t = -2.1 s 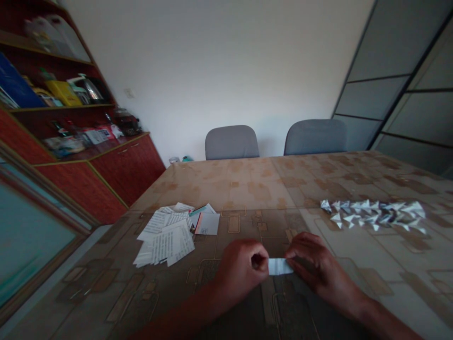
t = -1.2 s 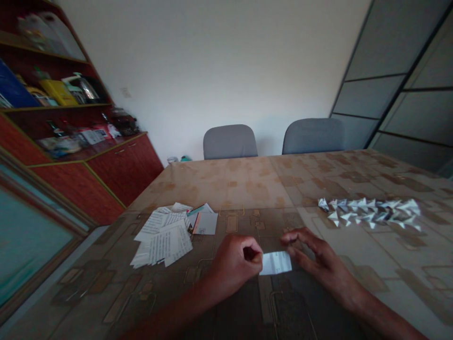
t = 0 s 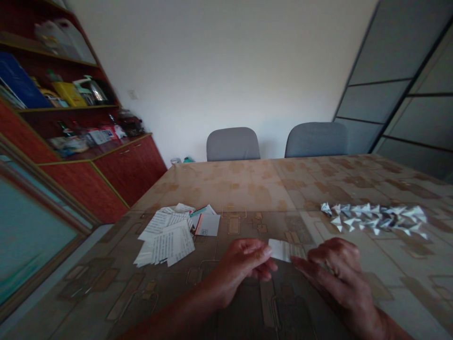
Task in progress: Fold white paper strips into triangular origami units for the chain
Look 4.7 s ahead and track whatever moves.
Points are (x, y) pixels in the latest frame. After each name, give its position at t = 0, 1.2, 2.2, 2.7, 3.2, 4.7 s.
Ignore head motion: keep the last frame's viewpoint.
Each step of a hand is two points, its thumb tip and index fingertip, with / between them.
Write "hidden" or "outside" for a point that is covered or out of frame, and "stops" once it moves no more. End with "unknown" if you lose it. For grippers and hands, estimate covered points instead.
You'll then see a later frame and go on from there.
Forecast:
small white printed paper strip: (286, 251) (285, 262) stops
left hand: (273, 249)/(274, 261) (273, 261)/(274, 265) (276, 272)/(281, 269) (278, 265)/(275, 271) (271, 267)/(275, 264) (280, 286)/(284, 274)
right hand: (304, 266)/(294, 266) (295, 266)/(294, 271) (288, 261)/(288, 254) (286, 260)/(288, 268) (281, 257)/(281, 265) (284, 259)/(286, 260)

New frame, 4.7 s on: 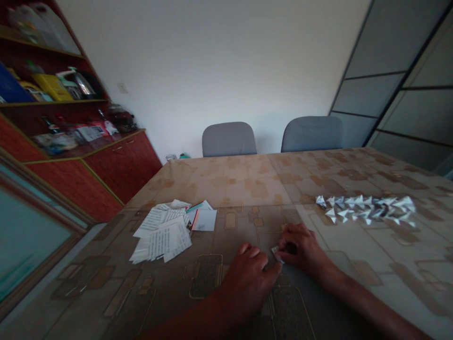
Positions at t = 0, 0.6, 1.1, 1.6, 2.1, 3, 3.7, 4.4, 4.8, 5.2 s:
small white printed paper strip: (277, 255) (280, 254) (281, 252) (281, 261) (276, 267) (278, 266) (279, 271) stops
left hand: (275, 277)/(280, 265) (276, 276)/(279, 266) (276, 276)/(278, 267) (267, 263)/(265, 265) (279, 283)/(271, 268) (278, 271)/(274, 273) (278, 275)/(275, 277) (273, 273)/(273, 271) (270, 272)/(271, 271) (273, 272)/(275, 269)
right hand: (279, 250)/(282, 252) (276, 242)/(280, 243) (292, 250)/(288, 241) (288, 258)/(280, 259) (285, 274)/(280, 272) (289, 268)/(285, 268) (287, 275)/(287, 279) (291, 272)/(289, 277) (290, 271)/(289, 276) (291, 271)/(291, 272)

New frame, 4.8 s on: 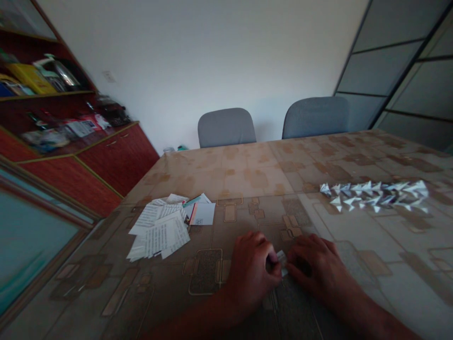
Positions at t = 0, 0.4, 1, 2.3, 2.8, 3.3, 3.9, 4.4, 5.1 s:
small white printed paper strip: (282, 263) (283, 265) (282, 265) (281, 263) (280, 267) (279, 270) stops
left hand: (272, 265)/(273, 263) (275, 264)/(278, 261) (276, 267)/(278, 266) (274, 274)/(277, 267) (271, 268)/(273, 265) (272, 280)/(275, 275) (269, 287)/(278, 282) (267, 288)/(282, 282) (270, 291)/(280, 288)
right hand: (293, 263)/(292, 267) (294, 262)/(293, 263) (291, 277)/(286, 283) (301, 264)/(294, 275) (286, 268)/(283, 266) (284, 275)/(291, 282) (281, 268)/(283, 273) (284, 267)/(284, 271) (292, 262)/(281, 260)

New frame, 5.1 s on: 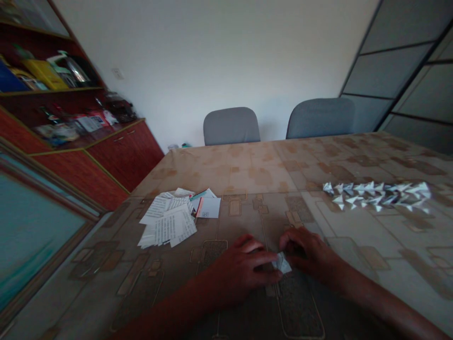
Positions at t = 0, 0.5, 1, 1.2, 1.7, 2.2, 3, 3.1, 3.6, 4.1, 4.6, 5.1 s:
small white printed paper strip: (282, 263) (281, 264) (282, 265) (281, 264) (277, 255) (277, 252) (279, 260) (278, 264) (274, 254) stops
left hand: (273, 280)/(282, 278) (272, 279)/(283, 277) (270, 274)/(281, 274) (264, 261)/(277, 247) (271, 260)/(269, 261) (274, 261)/(268, 265) (271, 266)/(269, 270) (270, 269)/(269, 272) (266, 254)/(265, 262) (276, 265)/(270, 268) (273, 263)/(272, 266) (272, 260)/(271, 262)
right hand: (294, 256)/(284, 252) (291, 254)/(283, 253) (287, 257)/(284, 256) (286, 253)/(286, 257) (285, 248)/(285, 251) (282, 253)/(283, 259) (281, 255)/(281, 260) (278, 258)/(282, 265) (280, 256)/(282, 262) (283, 256)/(291, 268) (285, 260)/(287, 267) (283, 253)/(285, 260)

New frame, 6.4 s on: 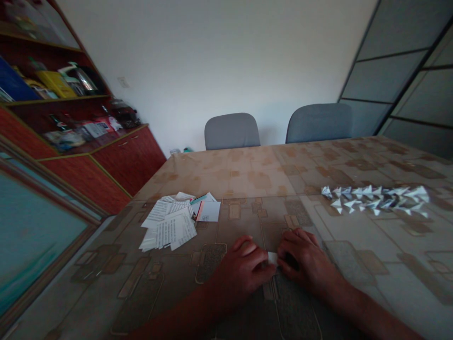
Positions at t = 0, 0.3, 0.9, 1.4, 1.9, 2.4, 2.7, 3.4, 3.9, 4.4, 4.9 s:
small white printed paper strip: (273, 259) (273, 258) (274, 259) (275, 261) (275, 258) (273, 256) (275, 272) (274, 257) (278, 269) stops
left hand: (272, 269)/(272, 270) (271, 270)/(274, 269) (270, 271)/(272, 270) (265, 269)/(273, 273) (270, 263)/(267, 267) (272, 263)/(270, 265) (275, 262)/(275, 264) (261, 250)/(265, 245) (279, 272)/(272, 275) (276, 273)/(272, 275) (269, 267)/(269, 267)
right hand: (285, 259)/(284, 264) (285, 257)/(281, 259) (289, 258)/(279, 251) (281, 259)/(280, 260) (279, 258)/(279, 253) (279, 255)/(280, 264) (278, 264)/(283, 272) (279, 260)/(286, 272) (283, 266)/(286, 276) stops

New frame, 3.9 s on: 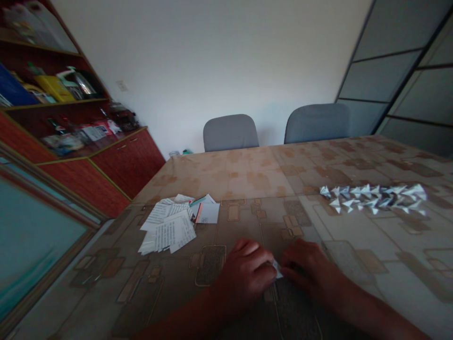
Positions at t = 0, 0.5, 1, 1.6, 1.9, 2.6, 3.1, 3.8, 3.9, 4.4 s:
left hand: (279, 273)/(272, 277) (276, 274)/(272, 276) (269, 269)/(269, 268) (270, 268)/(268, 267) (266, 266)/(269, 264) (274, 273)/(276, 271) (273, 276)/(277, 273) (268, 270)/(275, 270) (268, 271)/(276, 272) (272, 279)/(278, 276)
right hand: (283, 267)/(287, 276) (286, 269)/(285, 276) (286, 268)/(284, 276) (291, 269)/(286, 271) (289, 267)/(282, 270) (287, 265)/(282, 270) (288, 279)/(286, 290) (287, 270)/(286, 278) (284, 268)/(285, 276) (284, 267)/(285, 273)

